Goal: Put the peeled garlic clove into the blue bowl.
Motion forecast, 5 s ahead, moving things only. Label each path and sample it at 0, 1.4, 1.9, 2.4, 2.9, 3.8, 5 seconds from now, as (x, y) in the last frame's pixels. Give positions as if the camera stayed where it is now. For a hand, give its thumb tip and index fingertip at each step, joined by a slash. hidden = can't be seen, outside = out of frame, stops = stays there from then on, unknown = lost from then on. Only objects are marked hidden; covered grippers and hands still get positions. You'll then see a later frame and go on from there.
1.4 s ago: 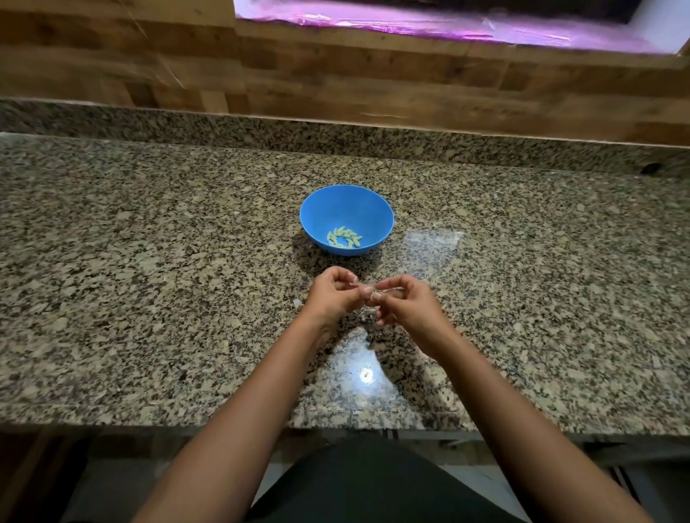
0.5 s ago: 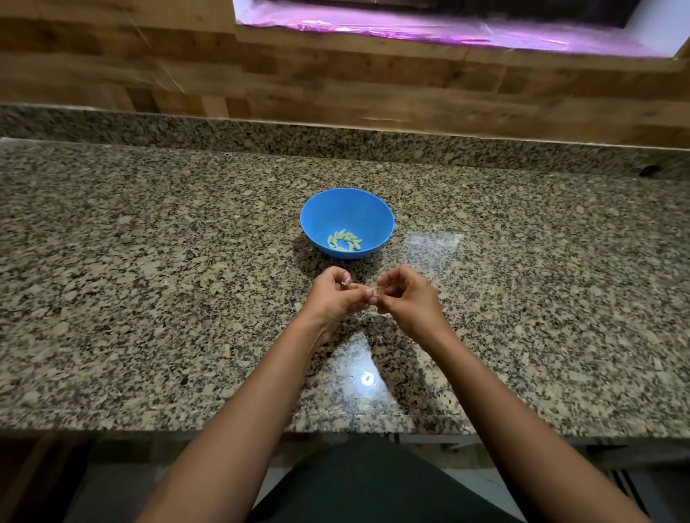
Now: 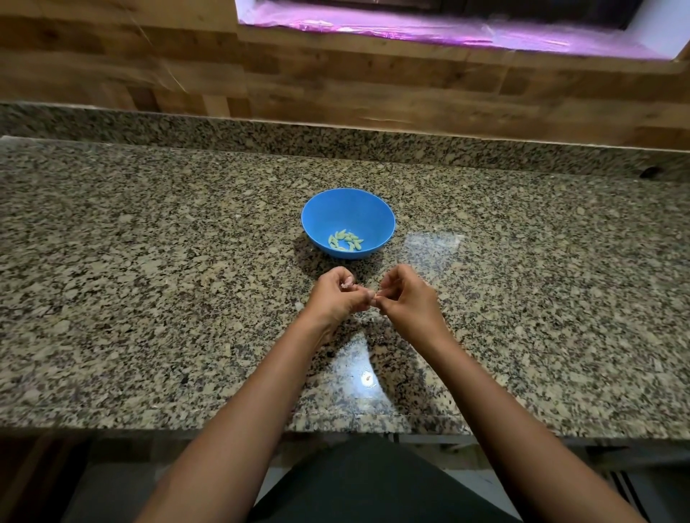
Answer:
peeled garlic clove: (373, 298) (382, 296) (377, 297) (377, 295) (368, 290) (389, 288) (412, 260)
left hand: (370, 295)/(351, 284) (357, 305)/(350, 306) (373, 296)/(375, 291) (373, 293)/(377, 290) (366, 289)/(372, 281) (375, 292)/(373, 280) (381, 274)/(382, 265)
right hand: (375, 299)/(382, 288) (384, 299)/(392, 289) (376, 298)/(386, 287) (384, 296)/(395, 287) (375, 291)/(385, 298) (393, 292)/(393, 294) (416, 278)/(411, 282)

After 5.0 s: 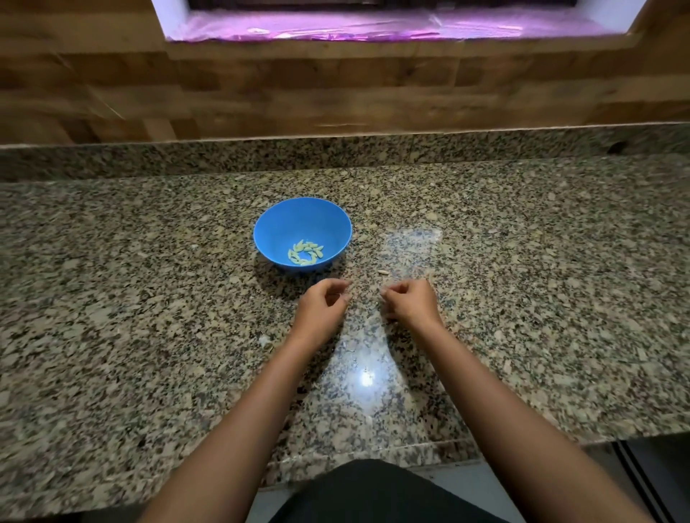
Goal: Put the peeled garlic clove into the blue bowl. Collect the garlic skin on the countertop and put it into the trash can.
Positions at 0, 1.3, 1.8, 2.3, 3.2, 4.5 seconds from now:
left hand: (349, 294)/(349, 283) (220, 310)/(197, 288) (198, 274)/(193, 254) (223, 238)/(207, 212) (247, 272)/(255, 251) (250, 321)/(254, 300)
right hand: (386, 292)/(381, 298) (250, 305)/(270, 277) (237, 286)/(257, 266) (238, 272)/(257, 258) (263, 286)/(282, 297) (259, 365)/(282, 296)

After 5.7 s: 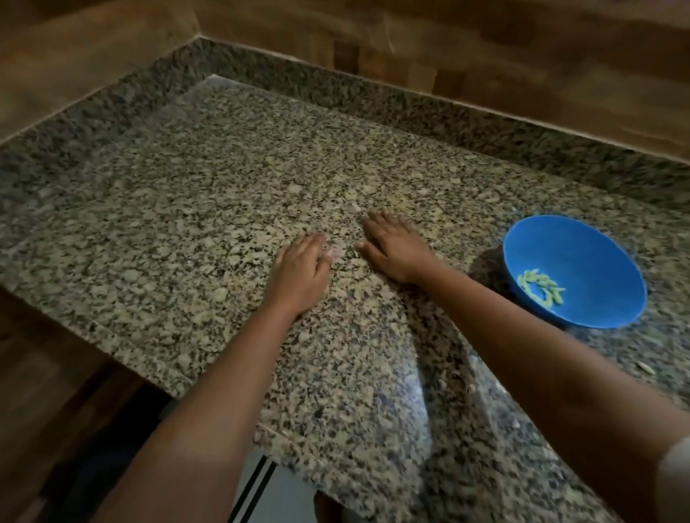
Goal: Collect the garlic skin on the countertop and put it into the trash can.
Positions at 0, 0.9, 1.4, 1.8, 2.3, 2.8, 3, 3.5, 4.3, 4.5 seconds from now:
left hand: (329, 248)/(322, 230) (361, 309)/(353, 282) (438, 374)/(429, 337) (508, 397)/(489, 349) (450, 356)/(442, 321) (446, 354)/(439, 321) (442, 356)/(436, 321) (348, 365)/(349, 331) (221, 388)/(232, 350) (225, 387)/(236, 352)
right hand: (358, 242)/(364, 214) (389, 313)/(379, 286) (478, 367)/(455, 342) (557, 432)/(569, 370) (458, 409)/(519, 340) (452, 413)/(510, 348) (484, 461)/(546, 395) (392, 508)/(424, 390) (296, 450)/(264, 416) (326, 430)/(309, 379)

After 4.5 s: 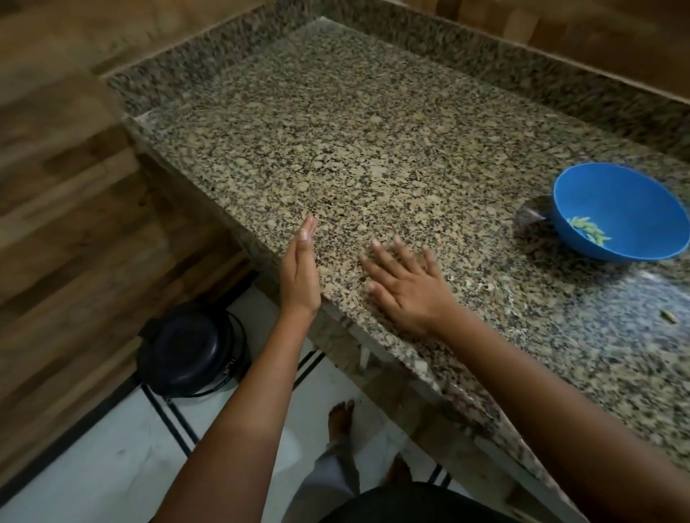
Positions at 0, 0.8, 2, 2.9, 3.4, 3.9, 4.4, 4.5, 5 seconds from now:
white garlic skin scraps: (483, 287) (483, 287) (473, 290) (444, 263) (437, 266) (444, 285) (464, 290) (469, 293) (461, 284)
left hand: (303, 232)/(312, 218) (363, 230)/(367, 214) (411, 223)/(429, 225) (427, 236)/(472, 236) (424, 236)/(471, 240) (427, 256)/(474, 260) (454, 268)/(493, 271) (454, 266)/(494, 270) (449, 251)/(497, 257)
right hand: (368, 281)/(361, 248) (405, 274)/(421, 237) (476, 294)/(467, 274) (474, 308)/(535, 280) (464, 307)/(460, 288) (500, 305)/(491, 295) (481, 293)/(472, 282) (498, 283)/(489, 273) (520, 302)/(523, 278)

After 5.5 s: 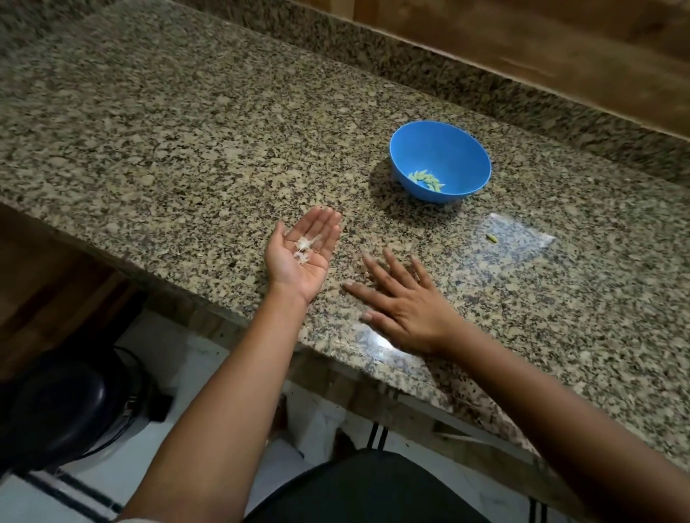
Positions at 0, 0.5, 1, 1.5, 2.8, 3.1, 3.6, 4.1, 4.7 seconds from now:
white garlic skin scraps: (303, 249) (303, 246) (263, 244) (304, 240) (331, 242) (329, 233) (311, 227) stops
left hand: (284, 218)/(326, 211) (282, 219)/(324, 208) (237, 218)/(281, 203) (283, 211)/(327, 207) (314, 214)/(351, 215) (315, 204)/(353, 205) (295, 197)/(336, 197) stops
right hand: (363, 309)/(346, 276) (351, 299)/(337, 265) (302, 268)/(315, 228) (348, 276)/(407, 244) (352, 234)/(344, 224) (387, 227)/(392, 212) (332, 273)/(361, 229) (345, 267)/(352, 230) (370, 261)/(362, 236)

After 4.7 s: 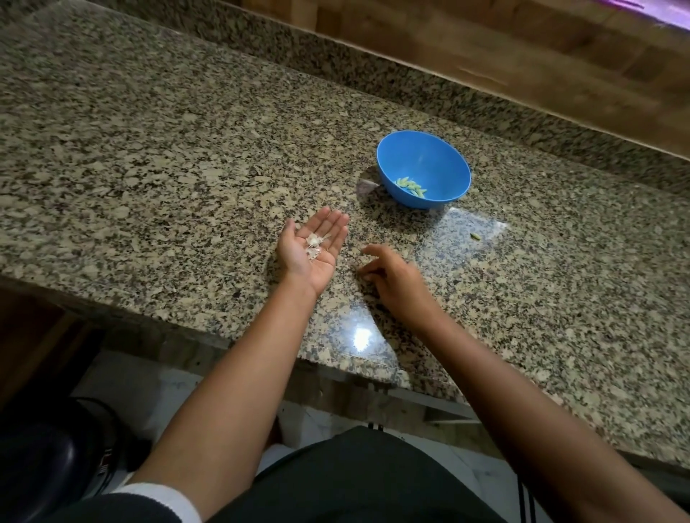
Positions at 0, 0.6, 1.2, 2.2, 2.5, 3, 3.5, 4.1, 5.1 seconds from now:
white garlic skin scraps: (314, 245) (334, 250) (310, 240) (229, 238) (268, 241) (302, 251) (310, 252) (326, 261) (307, 329)
left hand: (293, 219)/(333, 213) (316, 223)/(350, 223) (290, 213)/(329, 207) (204, 214)/(242, 199) (245, 215)/(283, 205) (282, 221)/(320, 218) (290, 224)/(331, 221) (304, 233)/(346, 230) (268, 311)/(308, 283)
right hand: (375, 273)/(363, 249) (349, 240)/(342, 223) (338, 289)/(362, 247) (280, 245)/(315, 211) (312, 258)/(361, 228) (362, 295)/(350, 261) (373, 266)/(375, 223) (380, 258)/(377, 250) (387, 340)/(356, 290)

